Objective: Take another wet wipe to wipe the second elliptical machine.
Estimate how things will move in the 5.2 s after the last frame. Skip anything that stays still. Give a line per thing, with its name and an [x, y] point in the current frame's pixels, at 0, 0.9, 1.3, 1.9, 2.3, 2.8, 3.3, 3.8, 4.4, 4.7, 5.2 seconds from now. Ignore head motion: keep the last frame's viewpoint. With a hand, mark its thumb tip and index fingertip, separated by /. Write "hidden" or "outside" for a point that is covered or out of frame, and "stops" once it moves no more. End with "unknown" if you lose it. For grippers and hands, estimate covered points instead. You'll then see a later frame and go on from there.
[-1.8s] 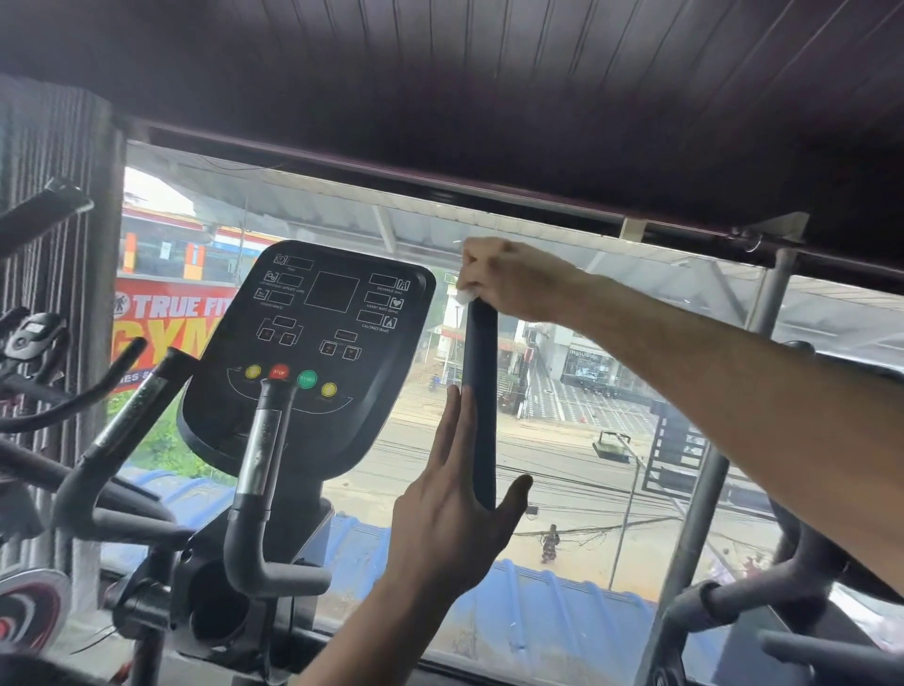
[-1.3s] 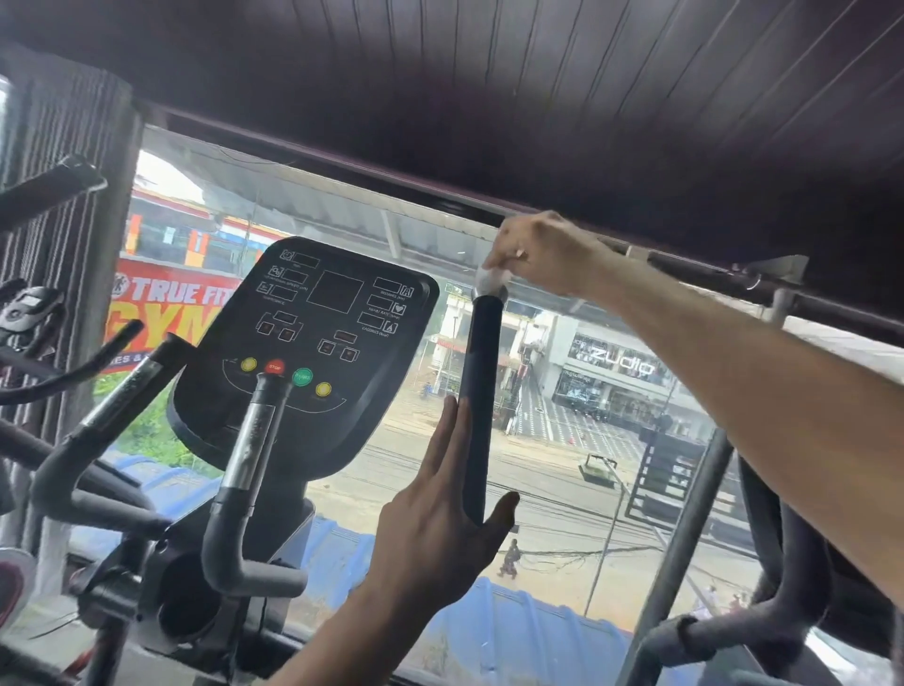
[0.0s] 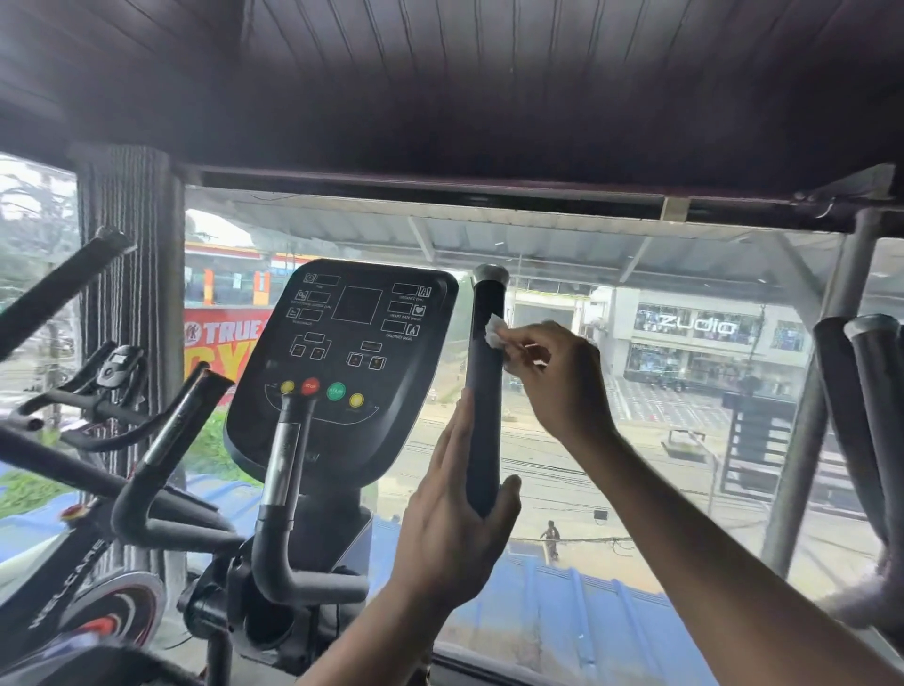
small white wet wipe: [496, 332] [500, 282] [474, 355] [454, 365] [461, 329] [470, 283] [501, 387] [487, 400] [482, 404] [494, 361] [479, 392]
left hand: [512, 477]/[471, 386] [521, 505]/[474, 404] [517, 535]/[455, 429] [514, 545]/[446, 440] [517, 544]/[448, 441] [518, 543]/[450, 439] [516, 542]/[458, 440] [519, 546]/[458, 447] [517, 548]/[455, 451] [514, 546]/[459, 456] [548, 567]/[442, 455]
right hand: [507, 351]/[500, 337] [509, 298]/[500, 283] [485, 370]/[468, 361] [450, 368]/[454, 374] [463, 293]/[475, 304] [481, 282]/[471, 274] [517, 387]/[513, 363] [505, 419]/[498, 402] [503, 425]/[489, 410] [521, 370]/[500, 360] [503, 387]/[481, 385]

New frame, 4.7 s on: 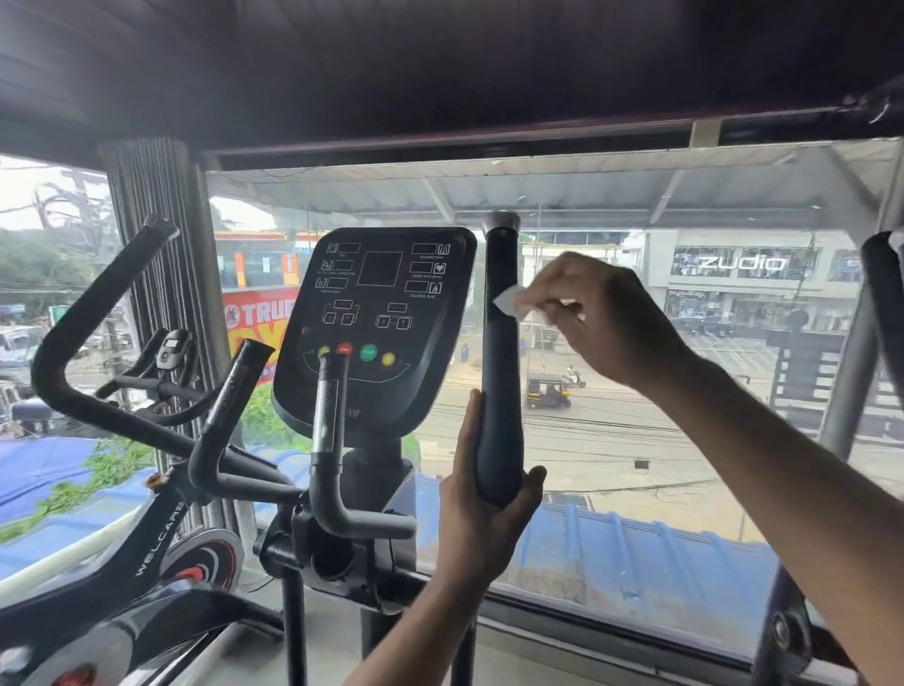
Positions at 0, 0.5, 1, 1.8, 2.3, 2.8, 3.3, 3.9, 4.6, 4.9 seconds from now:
small white wet wipe: [511, 301] [499, 332] [479, 352] [481, 325] [491, 233] [483, 301] [511, 365] [528, 397] [509, 332] [500, 359]
left hand: [543, 471]/[484, 391] [573, 484]/[468, 391] [554, 492]/[463, 407] [549, 487]/[471, 415] [549, 489]/[470, 413] [551, 490]/[456, 412] [548, 494]/[447, 418] [545, 494]/[452, 417] [546, 505]/[473, 425] [533, 511]/[457, 430]
right hand: [538, 308]/[517, 300] [521, 325]/[500, 325] [485, 325]/[472, 337] [494, 332]/[481, 332] [497, 233]/[489, 230] [501, 301]/[485, 302] [531, 361]/[505, 354] [535, 396]/[527, 389] [518, 347]/[502, 334] [498, 380]/[490, 383]

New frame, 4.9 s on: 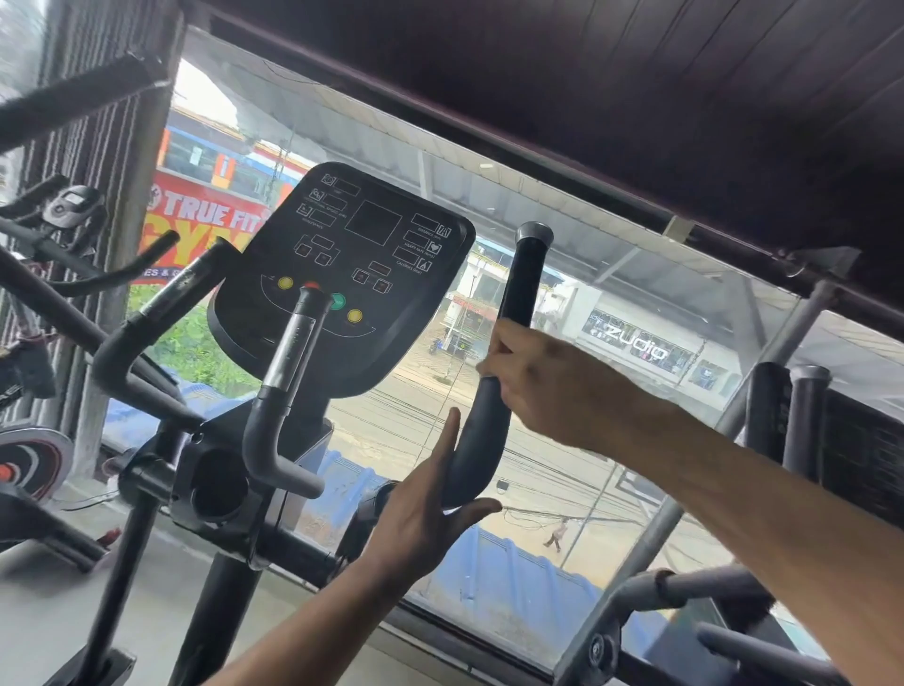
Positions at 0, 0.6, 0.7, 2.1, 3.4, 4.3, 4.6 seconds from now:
small white wet wipe: [510, 361] [479, 401] [483, 416] [530, 409] [511, 278] [425, 519] [485, 431]
left hand: [500, 506]/[448, 412] [486, 512]/[448, 422] [485, 515]/[452, 422] [351, 386]/[320, 313] [339, 379]/[316, 308] stops
right hand: [502, 379]/[489, 378] [502, 431]/[480, 420] [513, 437]/[486, 422] [533, 418]/[520, 398] [533, 270]/[520, 281] [468, 517]/[444, 518] [516, 445]/[499, 427]

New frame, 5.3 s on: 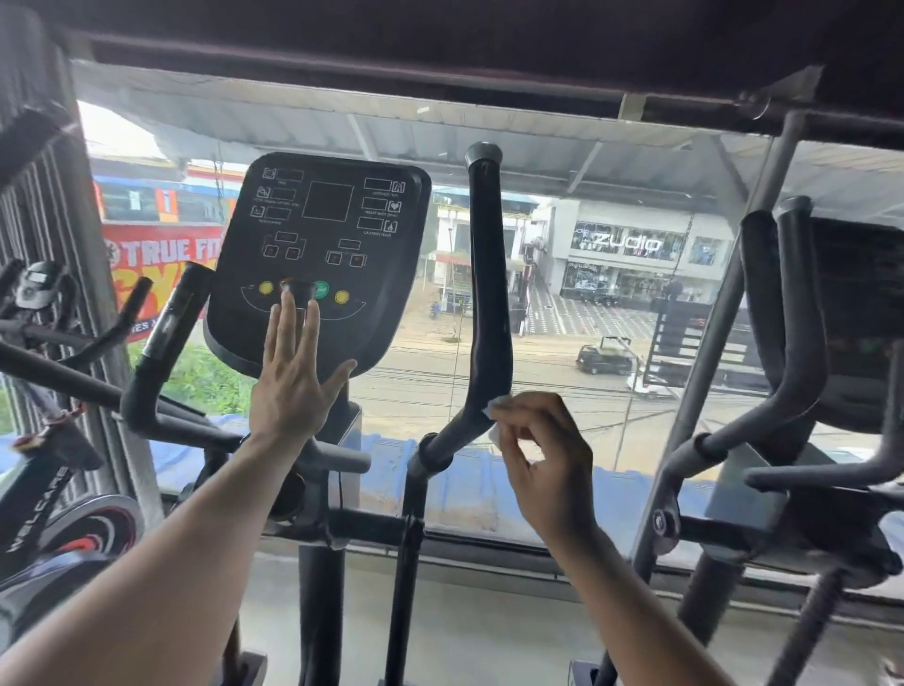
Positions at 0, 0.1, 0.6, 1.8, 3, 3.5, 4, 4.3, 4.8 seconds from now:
small white wet wipe: [496, 410] [472, 449] [492, 487] [491, 477] hidden [416, 416] [453, 384] [450, 306] [482, 151]
left hand: [352, 358]/[308, 300] [352, 360]/[307, 302] [361, 363]/[309, 301] [460, 518]/[421, 482] unknown
right hand: [504, 430]/[493, 420] [490, 457]/[479, 449] [495, 493]/[489, 489] [490, 479]/[489, 474] unknown

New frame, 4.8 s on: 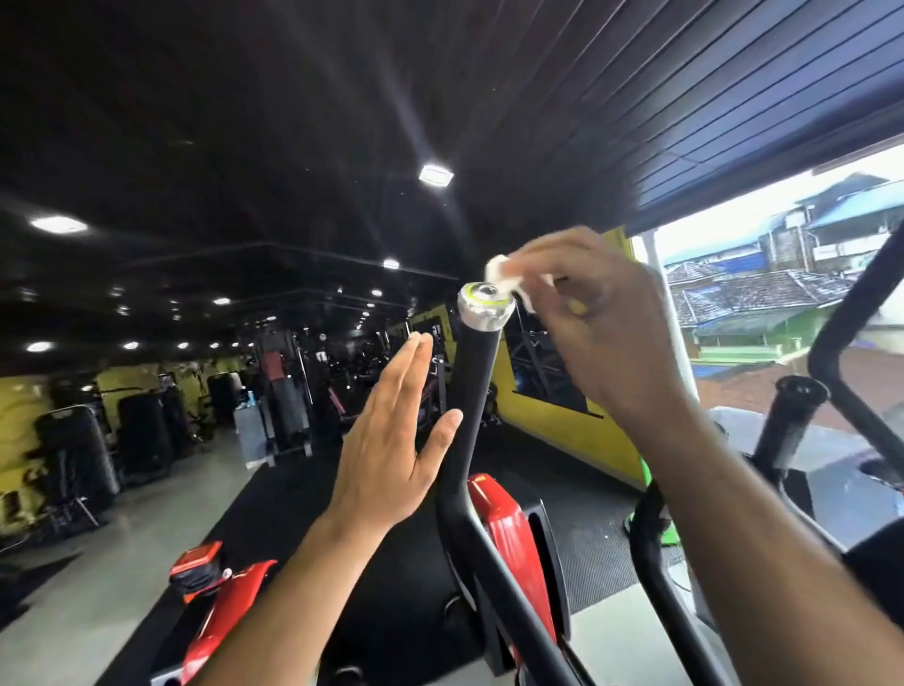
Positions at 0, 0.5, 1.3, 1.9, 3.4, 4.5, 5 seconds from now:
small white wet wipe: [503, 276] [516, 331] [501, 403] outside [572, 683] [542, 620] [498, 563]
left hand: [454, 414]/[422, 339] [496, 431]/[435, 368] [491, 449]/[438, 395] [526, 612]/[536, 545] [498, 561]/[506, 511] [476, 485]/[492, 440] [512, 403]/[462, 332]
right hand: [507, 288]/[486, 286] [524, 324]/[518, 310] [505, 397]/[499, 394] outside outside [549, 630]/[539, 625] [513, 565]/[497, 569]

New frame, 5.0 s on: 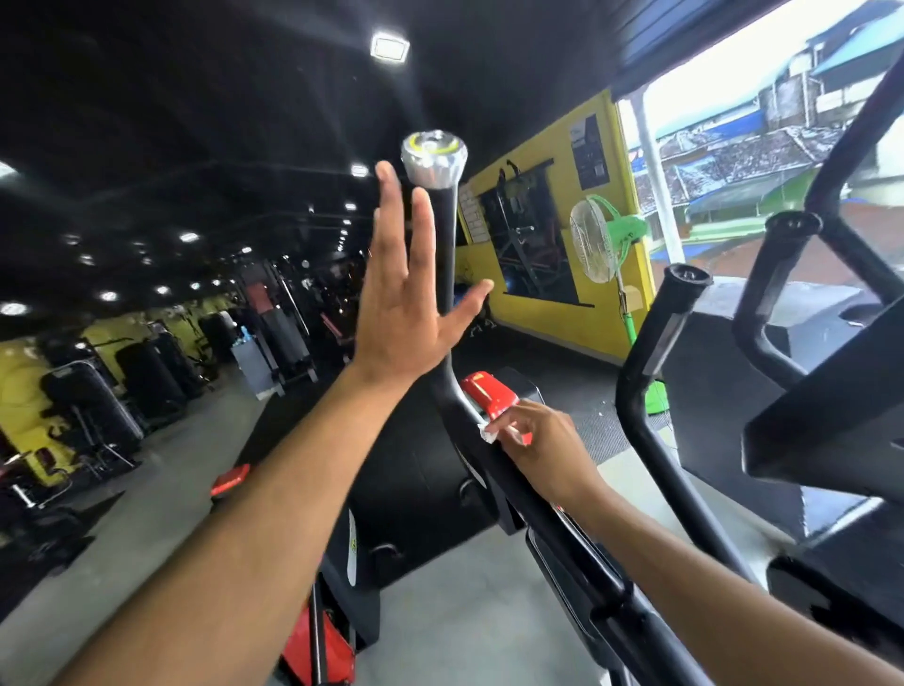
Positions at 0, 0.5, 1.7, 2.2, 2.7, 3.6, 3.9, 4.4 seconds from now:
small white wet wipe: [489, 431] [482, 419] [499, 473] hidden hidden hidden [573, 558] [490, 424]
left hand: [485, 271]/[413, 186] [482, 259]/[425, 167] [480, 291]/[431, 234] [468, 326]/[427, 281] [464, 330]/[427, 284] [452, 330]/[428, 291] [450, 336]/[429, 289] [450, 340]/[434, 287]
right hand: [503, 432]/[488, 437] [497, 423]/[479, 425] [510, 497]/[496, 487] [497, 517]/[511, 522] [512, 535]/[534, 540] [570, 617]/[573, 634] [590, 563]/[568, 569] [484, 431]/[479, 432]

